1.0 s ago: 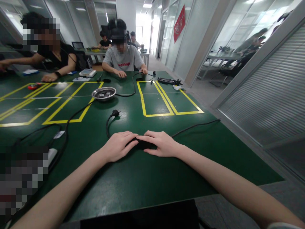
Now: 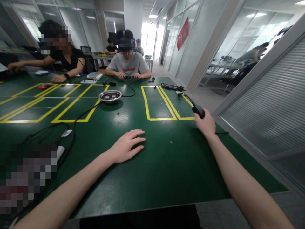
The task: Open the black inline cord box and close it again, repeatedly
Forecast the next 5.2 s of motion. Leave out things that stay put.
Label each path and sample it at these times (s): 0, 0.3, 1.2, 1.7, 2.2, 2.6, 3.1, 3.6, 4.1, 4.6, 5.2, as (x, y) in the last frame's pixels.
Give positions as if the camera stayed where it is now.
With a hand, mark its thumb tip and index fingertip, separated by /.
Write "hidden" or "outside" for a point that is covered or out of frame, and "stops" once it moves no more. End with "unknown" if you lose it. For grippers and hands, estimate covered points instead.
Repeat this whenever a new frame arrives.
black cord box base shell: (198, 113) (193, 117) (193, 120) (191, 118) (190, 120) (189, 119) (150, 157) (143, 156) stops
black cord box cover: (199, 111) (194, 114) (197, 114) (199, 116) (199, 116) (197, 117) (145, 139) (142, 134) stops
black power cord with inline circuit board: (198, 112) (193, 116) (194, 118) (192, 116) (193, 116) (193, 116) (148, 149) (154, 139) (149, 143) (142, 144) (140, 141)
left hand: (142, 147)/(146, 142) (142, 147)/(146, 143) (143, 148)/(146, 145) (142, 148)/(146, 145) (142, 148)/(146, 145) (142, 148)/(146, 145) (144, 154)/(145, 143) (140, 152)/(144, 138) (142, 152)/(146, 136) (140, 152)/(144, 136) (133, 132)/(125, 143)
right hand: (193, 114)/(200, 109) (189, 116)/(195, 113) (199, 115)/(199, 115) (195, 115)/(199, 113) (194, 115)/(196, 114) (190, 118)/(194, 115) (152, 151)/(145, 144) (157, 142)/(155, 133) (157, 141)/(156, 142) (150, 144)/(149, 143) (149, 142)/(147, 141)

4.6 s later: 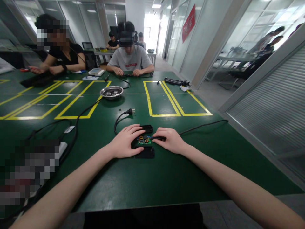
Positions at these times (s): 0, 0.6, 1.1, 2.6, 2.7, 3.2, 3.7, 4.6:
black cord box base shell: (144, 153) (144, 153) (144, 153) (144, 146) stops
black power cord with inline circuit board: (144, 141) (142, 137) (143, 149) (144, 144) stops
left hand: (142, 149)/(146, 132) (135, 128)/(127, 139) (137, 139)/(125, 147) (138, 135)/(133, 142) (138, 135)/(133, 142) (138, 134)/(133, 142) stops
right hand: (152, 140)/(152, 140) (152, 139)/(150, 138) (152, 149)/(151, 146) (154, 140)/(155, 144) (154, 139)/(155, 143) (154, 139)/(154, 143) (153, 141)/(154, 145) (154, 140)/(156, 146)

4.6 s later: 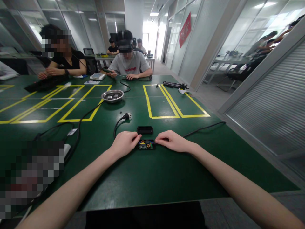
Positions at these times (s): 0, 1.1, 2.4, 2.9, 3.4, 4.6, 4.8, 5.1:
black cord box base shell: (146, 147) (147, 147) (144, 147) (146, 145) (148, 143) (148, 141) (167, 116) (194, 106)
black cord box cover: (145, 130) (145, 130) (144, 143) (146, 141) (148, 139) (148, 137) (167, 113) (194, 103)
black power cord with inline circuit board: (146, 144) (148, 145) (144, 145) (146, 143) (148, 141) (148, 139) (167, 114) (194, 105)
left hand: (140, 135)/(134, 145) (144, 142)/(142, 129) (144, 151)/(140, 143) (146, 147)/(144, 140) (147, 145)/(143, 142) (146, 144)/(148, 134) (143, 140)/(148, 129) (144, 145)/(149, 138)
right hand: (154, 142)/(156, 147) (157, 138)/(152, 136) (153, 148)/(152, 146) (151, 147)/(145, 140) (150, 146)/(148, 137) (153, 142)/(146, 132) (170, 119)/(168, 111) (192, 107)/(194, 102)

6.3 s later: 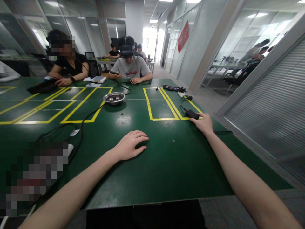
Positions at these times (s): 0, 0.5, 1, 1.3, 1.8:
black cord box cover: (192, 114) (192, 114) (196, 114) stops
right hand: (189, 118)/(193, 114) (192, 115)/(196, 113) (200, 113)/(200, 113) (193, 116)/(194, 116) (191, 116)/(193, 114)

